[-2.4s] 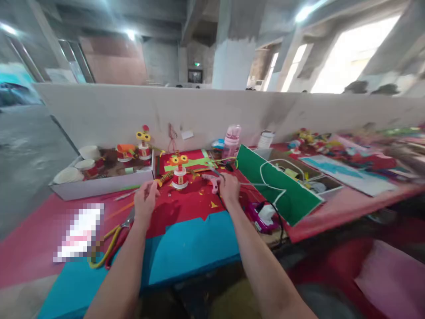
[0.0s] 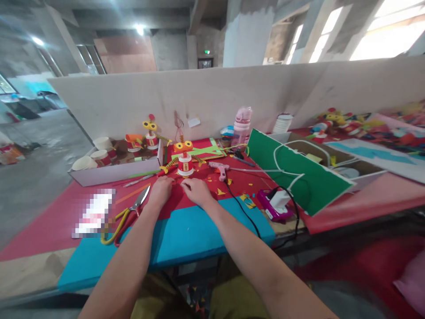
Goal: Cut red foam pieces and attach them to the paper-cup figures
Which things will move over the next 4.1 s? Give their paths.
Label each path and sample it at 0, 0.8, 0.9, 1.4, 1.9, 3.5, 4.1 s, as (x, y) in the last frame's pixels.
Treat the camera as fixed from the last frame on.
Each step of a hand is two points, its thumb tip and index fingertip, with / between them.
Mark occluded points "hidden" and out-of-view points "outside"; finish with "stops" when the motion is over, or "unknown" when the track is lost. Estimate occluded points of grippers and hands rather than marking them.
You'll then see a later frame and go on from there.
left hand: (169, 183)/(175, 182) (195, 243)/(197, 242) (192, 232)/(196, 231) (170, 209)/(182, 199) (171, 208)/(180, 198) (156, 176)/(162, 173) (155, 177)/(160, 174)
right hand: (183, 185)/(182, 187) (190, 182)/(188, 184) (187, 184)/(184, 185) (186, 185)/(184, 185) (178, 193)/(174, 193) (190, 159)/(191, 159) (178, 178)/(181, 169)

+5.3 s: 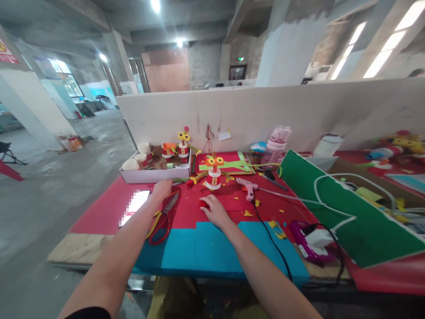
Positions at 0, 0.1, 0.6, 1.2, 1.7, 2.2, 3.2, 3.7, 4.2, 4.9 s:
white marker pen: (174, 184) (175, 184) (170, 187) (179, 187) (183, 190) (181, 191) (183, 192) (185, 193) (184, 195) (182, 202)
left hand: (172, 187)/(174, 184) (171, 187)/(175, 182) (171, 182)/(174, 174) (184, 186)/(186, 188) (188, 189)/(188, 195) (187, 189)/(185, 196) (188, 190)/(186, 196) (192, 193)/(190, 199) (192, 193)/(191, 202) (188, 201)/(188, 207)
right hand: (202, 208)/(199, 200) (202, 208)/(199, 200) (200, 206)/(199, 199) (200, 210)/(197, 205) (199, 210)/(196, 207) stops

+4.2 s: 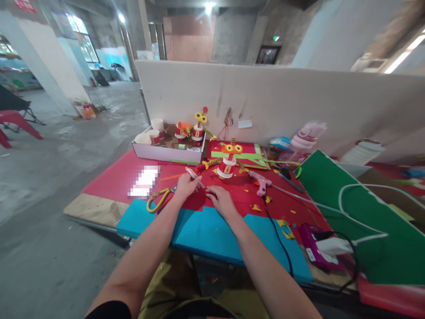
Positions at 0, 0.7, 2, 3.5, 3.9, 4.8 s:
white marker pen: (194, 176) (191, 184) (200, 189) (211, 168) (207, 169) (211, 170)
red round cap: (209, 193) (209, 193) (208, 193) (203, 186) stops
left hand: (202, 176)/(200, 185) (198, 183)/(197, 189) (204, 186)/(208, 186) (197, 196)/(207, 182) stops
right hand: (207, 194)/(204, 192) (207, 194)/(205, 193) (208, 194)/(205, 191) (206, 175)/(207, 177) (203, 177)/(205, 181) (206, 178)/(207, 182)

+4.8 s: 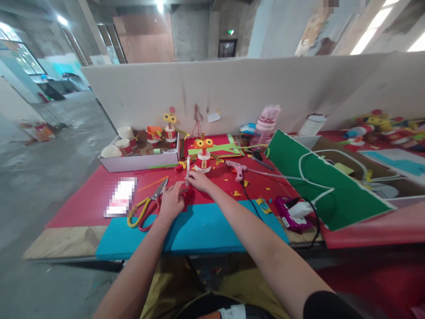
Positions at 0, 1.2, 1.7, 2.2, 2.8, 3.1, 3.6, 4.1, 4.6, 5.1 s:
white marker pen: (188, 169) (200, 173) (201, 177) (202, 178) (207, 180) (207, 195) (198, 203) (199, 202) (201, 201) (203, 199)
right hand: (185, 178)/(187, 182) (194, 180)/(194, 184) (195, 182)/(195, 186) (196, 184)/(195, 188) (199, 182)/(200, 186) (197, 193)/(198, 195) (191, 202)/(190, 202) (192, 200)/(192, 202) (194, 198)/(194, 200) (195, 197)/(196, 199)

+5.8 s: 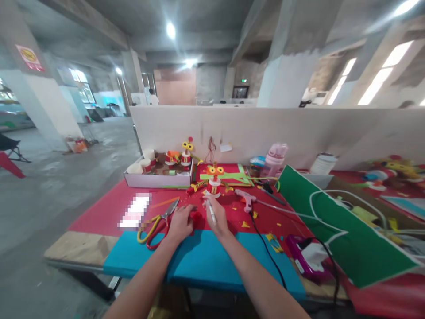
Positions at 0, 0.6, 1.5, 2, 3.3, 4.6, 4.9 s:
white marker pen: (212, 213) (191, 196) (175, 193) (169, 199) stops
red round cap: (195, 214) (200, 214) (202, 211) (189, 196) stops
left hand: (189, 220)/(198, 210) (194, 206)/(194, 202) (181, 194)/(183, 194) (195, 201)/(192, 194) (202, 218)/(210, 216) stops
right hand: (207, 204)/(203, 198) (207, 204)/(204, 190) (196, 214)/(198, 206) (210, 206)/(205, 206) (210, 193)/(219, 189) (209, 183)/(218, 179) (208, 184)/(217, 182)

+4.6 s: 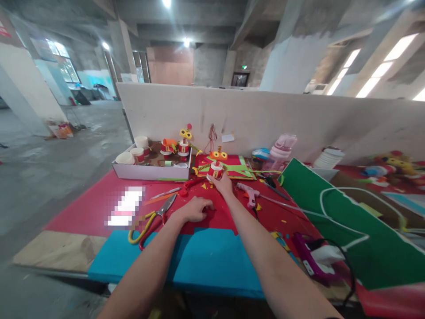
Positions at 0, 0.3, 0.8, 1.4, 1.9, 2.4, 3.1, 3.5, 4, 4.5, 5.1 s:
red foam piece: (216, 209) (216, 209) (232, 201) (235, 202) (246, 199) (247, 191) (263, 191) (260, 190) (246, 184) (238, 181) (237, 182)
scissors with yellow and red handles: (157, 218) (157, 218) (157, 218) (157, 218) (158, 214) (150, 213) (204, 197) (196, 198) (193, 212) stops
left hand: (205, 215)/(213, 213) (204, 215)/(212, 212) (204, 205)/(213, 201) (202, 197)/(205, 186) (149, 231)/(154, 214) (144, 231)/(147, 208) (201, 205)/(207, 190) (196, 204)/(196, 193) (171, 153)/(176, 144) (169, 142)/(171, 140) (167, 132)/(164, 133)
right hand: (209, 176)/(219, 172) (209, 178)/(217, 175) (231, 188)/(225, 192) (217, 197)/(208, 192) (220, 193)/(216, 201) (221, 189)/(220, 194) (240, 184)/(239, 190) (237, 186)/(236, 193) (228, 188)/(224, 197) (225, 189)/(222, 198) (223, 190)/(221, 200)

